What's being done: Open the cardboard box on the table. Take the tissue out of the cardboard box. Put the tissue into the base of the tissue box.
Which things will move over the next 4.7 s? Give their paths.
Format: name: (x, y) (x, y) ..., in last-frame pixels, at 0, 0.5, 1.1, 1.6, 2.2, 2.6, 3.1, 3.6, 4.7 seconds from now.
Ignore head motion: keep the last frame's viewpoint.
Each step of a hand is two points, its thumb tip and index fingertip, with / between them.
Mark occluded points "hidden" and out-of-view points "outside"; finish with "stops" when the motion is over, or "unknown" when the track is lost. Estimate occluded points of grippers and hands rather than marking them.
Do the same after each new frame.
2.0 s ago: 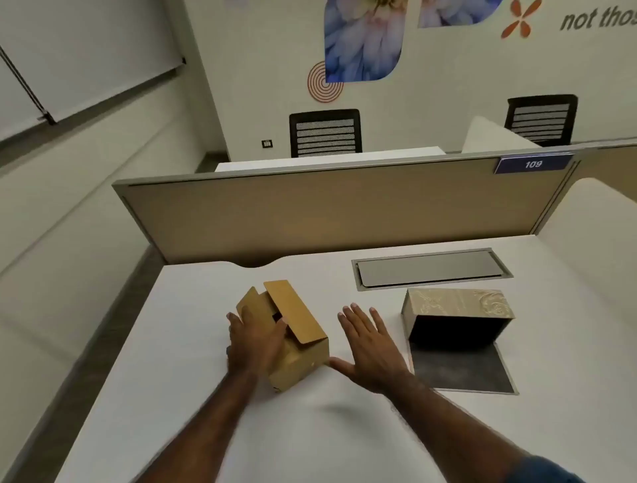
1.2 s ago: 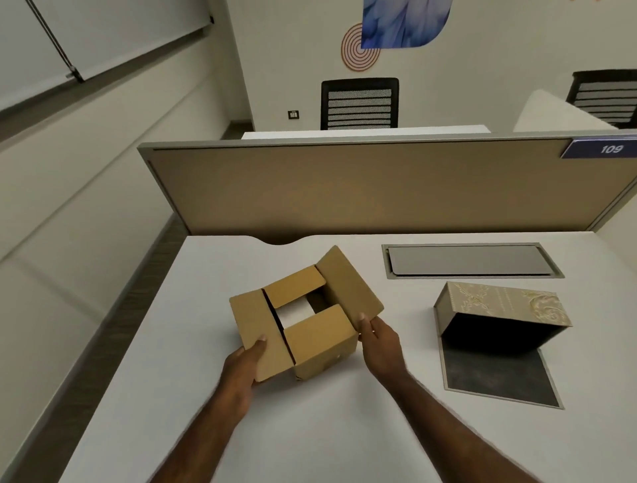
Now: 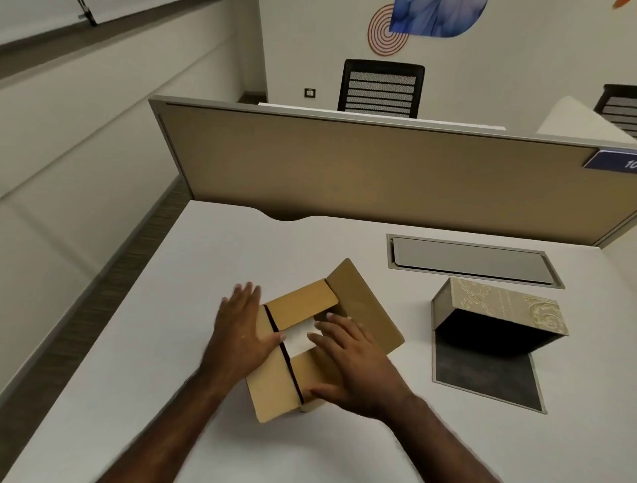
brown cardboard box: (314, 344) (320, 348) (325, 353) (322, 353) (322, 352) (321, 353) (316, 360) (302, 345) (302, 345)
white tissue stack: (302, 339) (302, 339) (302, 339) (306, 347) (308, 349) (307, 349) (336, 331) (514, 389) (544, 363)
left hand: (284, 331)/(253, 282) (279, 289)/(272, 309) (277, 312)/(258, 277) (296, 364)/(291, 333) (295, 365)/(292, 342) (294, 366)/(291, 341) (278, 329)/(268, 311) (405, 301)/(393, 310) (476, 349)/(468, 343)
right hand: (304, 385)/(310, 333) (338, 416)/(347, 396) (338, 364)/(347, 339) (299, 337)/(321, 346) (293, 343)/(308, 346) (295, 339)/(308, 348) (325, 311)/(318, 324) (463, 355)/(447, 372) (571, 352)/(547, 358)

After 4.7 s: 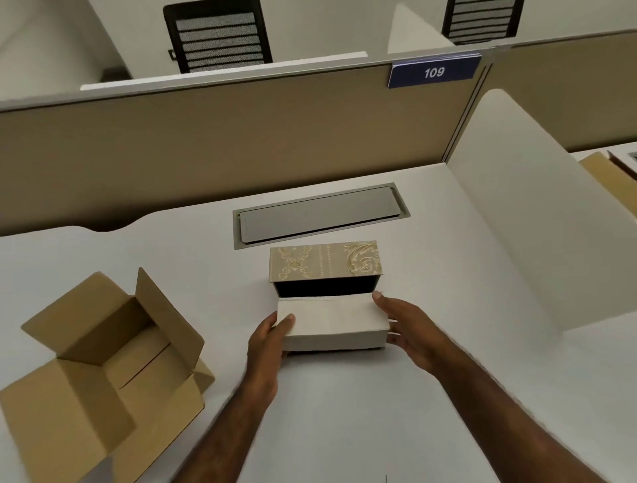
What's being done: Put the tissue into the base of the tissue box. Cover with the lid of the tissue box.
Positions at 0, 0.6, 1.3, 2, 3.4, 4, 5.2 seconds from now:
white tissue stack: (332, 321) (329, 316) (329, 318) (330, 318) (333, 307) stops
beige patterned tissue box lid: (325, 268) (325, 268) (325, 268) (325, 268) (328, 293) (328, 296) (328, 301)
left hand: (293, 319)/(292, 312) (292, 312)/(297, 313) (281, 322)/(296, 322) (281, 322)/(283, 311) (272, 315)/(270, 304) (270, 321)/(267, 309) (283, 330)/(271, 317)
right hand: (375, 294)/(363, 304) (369, 300)/(362, 303) (384, 316)/(383, 301) (376, 320)/(381, 299) (365, 348)/(371, 276) (364, 347)/(373, 276) (368, 338)/(375, 283)

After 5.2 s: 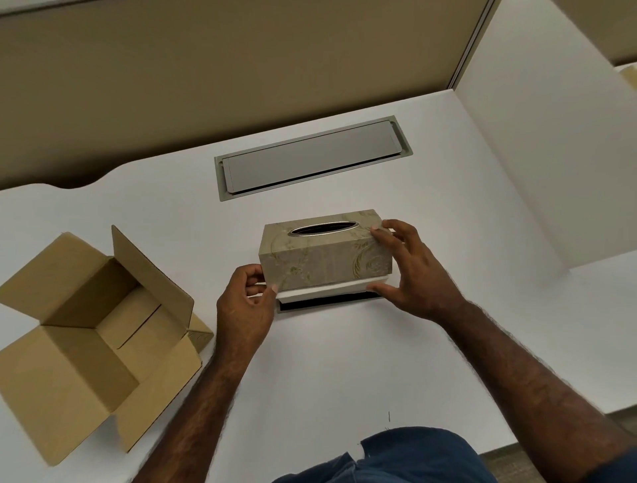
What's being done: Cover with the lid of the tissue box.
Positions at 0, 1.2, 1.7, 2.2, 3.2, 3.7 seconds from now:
beige patterned tissue box lid: (325, 250) (327, 260) (328, 266) (328, 265) (330, 268) (326, 254)
left hand: (278, 283)/(265, 270) (298, 307)/(270, 286) (296, 309)/(273, 289) (294, 272)/(257, 250) (323, 260)/(311, 231) (293, 294)/(278, 265)
right hand: (369, 286)/(376, 228) (364, 296)/(376, 255) (368, 298)/(377, 267) (370, 297)/(376, 268) (365, 295)/(377, 270) (363, 274)/(372, 237)

